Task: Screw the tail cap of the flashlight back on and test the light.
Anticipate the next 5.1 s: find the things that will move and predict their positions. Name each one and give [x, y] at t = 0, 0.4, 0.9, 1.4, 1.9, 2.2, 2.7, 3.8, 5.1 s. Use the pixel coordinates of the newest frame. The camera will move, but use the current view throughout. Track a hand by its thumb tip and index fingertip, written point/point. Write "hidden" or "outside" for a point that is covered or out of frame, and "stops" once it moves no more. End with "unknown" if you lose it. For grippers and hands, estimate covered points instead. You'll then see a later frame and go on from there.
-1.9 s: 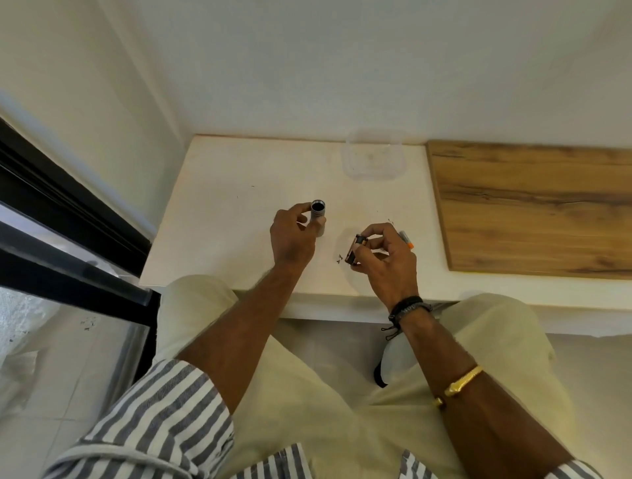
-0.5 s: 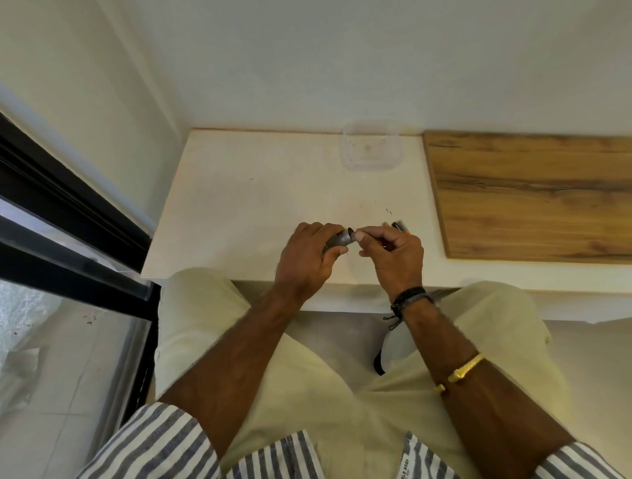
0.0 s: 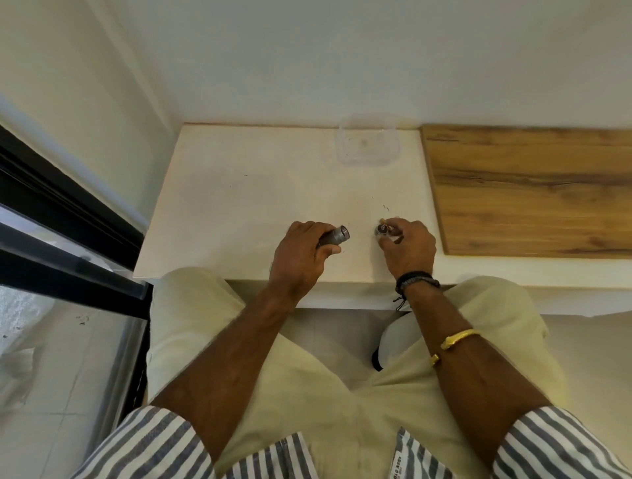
silver flashlight body: [328, 238] [328, 240] [326, 240] [332, 244] stops
flashlight tail cap: [381, 230] [378, 233] [367, 224] [353, 242] stops
right hand: [380, 233]/[386, 221] [375, 234]/[384, 224] [366, 231]/[366, 216] [356, 250]/[349, 232] [352, 252]/[347, 235] [349, 246]/[350, 234] [358, 224]/[353, 248] [355, 245]/[351, 230] [351, 250]/[350, 229]

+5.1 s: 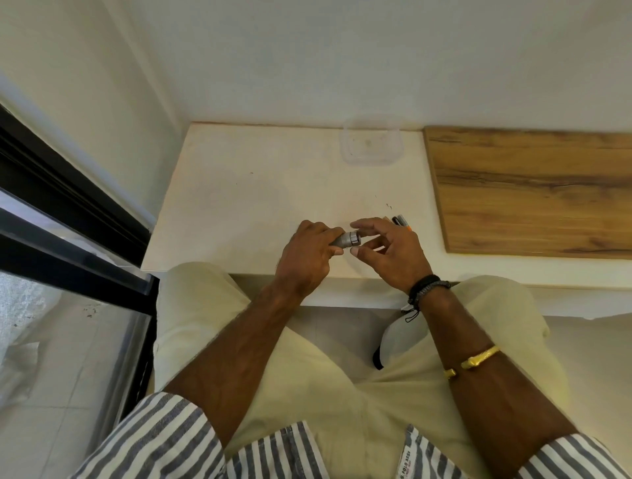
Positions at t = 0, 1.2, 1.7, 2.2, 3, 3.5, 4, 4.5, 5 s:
silver flashlight body: [338, 240] [339, 244] [338, 244] [344, 246] [342, 245] [343, 244] [349, 235] [375, 245] [382, 241]
flashlight tail cap: [355, 238] [355, 242] [354, 241] [360, 244] [356, 243] [357, 239] [379, 237] [403, 235] [412, 235]
left hand: [335, 244]/[340, 231] [338, 247]/[344, 234] [337, 246]/[340, 233] [341, 249]/[346, 237] [336, 247]/[344, 240] [339, 247]/[343, 243] [341, 230]/[336, 215] [278, 206]/[313, 217] [274, 202]/[313, 217]
right hand: [353, 246]/[353, 226] [357, 234]/[359, 245] [357, 249]/[352, 232] [359, 231]/[360, 243] [354, 238]/[358, 237] [355, 241]/[358, 231] [366, 221]/[364, 222] [400, 231]/[391, 224] [409, 231]/[400, 223]

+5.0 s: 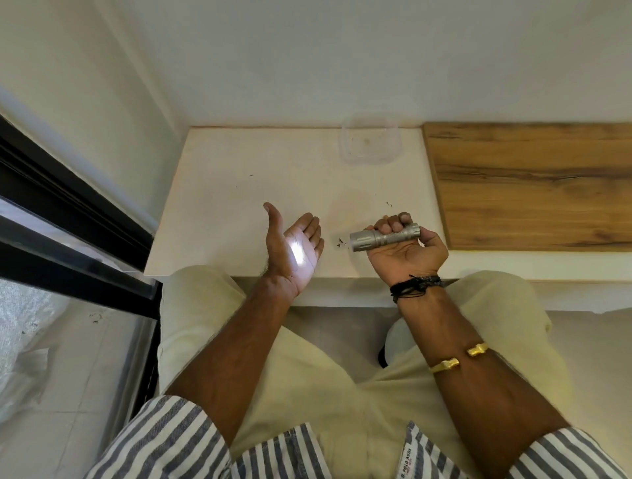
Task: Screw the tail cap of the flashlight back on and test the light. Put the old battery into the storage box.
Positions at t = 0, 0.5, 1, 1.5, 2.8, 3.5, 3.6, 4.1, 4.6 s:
silver flashlight body: [384, 238] [382, 238] [378, 233] [400, 197] [407, 224] [404, 229] [402, 229] [385, 235] [350, 230]
flashlight tail cap: [415, 231] [414, 232] [406, 218] [420, 213] [434, 214] [436, 223] [435, 224] [406, 212] [357, 219]
left hand: [275, 202]/[314, 216] [275, 205]/[314, 216] [276, 203]/[316, 216] [264, 205]/[301, 213] [272, 202]/[316, 215] [275, 206]/[318, 217] [275, 206]/[317, 217] [335, 230]/[330, 219] [347, 242]/[340, 225]
right hand: [412, 227]/[402, 220] [410, 229]/[403, 223] [382, 227]/[391, 213] [386, 204]/[404, 194] [434, 198]/[422, 195] [434, 220]/[419, 216] [433, 221]/[419, 217] [388, 218]/[386, 213] [339, 227]/[351, 211]

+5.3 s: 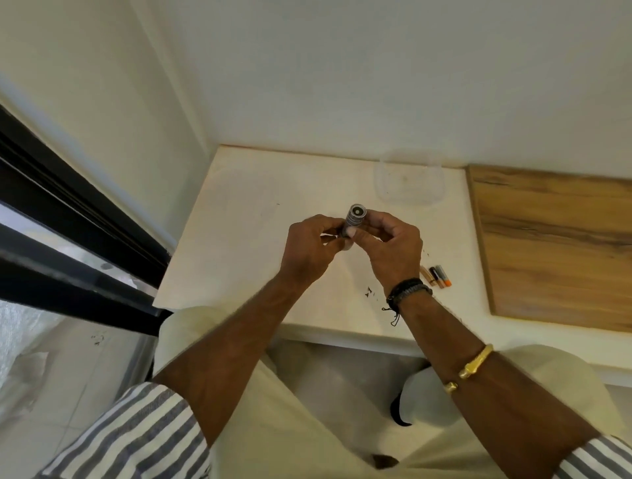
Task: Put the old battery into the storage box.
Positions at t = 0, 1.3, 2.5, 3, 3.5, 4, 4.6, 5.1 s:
silver flashlight body: [351, 227] [343, 153] [343, 145] stops
flashlight tail cap: [357, 212] [344, 136] [345, 127] stops
copper-colored battery: [427, 275] [427, 275] [427, 275] [433, 276] [418, 283] [407, 282] [412, 188] [403, 181]
pair of black and silver-orange batteries: [440, 277] [440, 277] [440, 277] [440, 277] [428, 276] [421, 279] [424, 179] [407, 176]
left hand: [350, 240]/[349, 222] [341, 161]/[345, 151] [388, 225]/[388, 218] [425, 276]/[430, 266] [407, 275]/[414, 274] [399, 274]/[406, 270] [401, 183]/[406, 181] [393, 174]/[399, 172]
right hand: [351, 232]/[360, 214] [343, 153]/[348, 140] [419, 207]/[419, 201] [442, 273]/[449, 269] [429, 279]/[433, 271] [424, 279]/[425, 277] [427, 179]/[427, 180] [412, 175]/[409, 172]

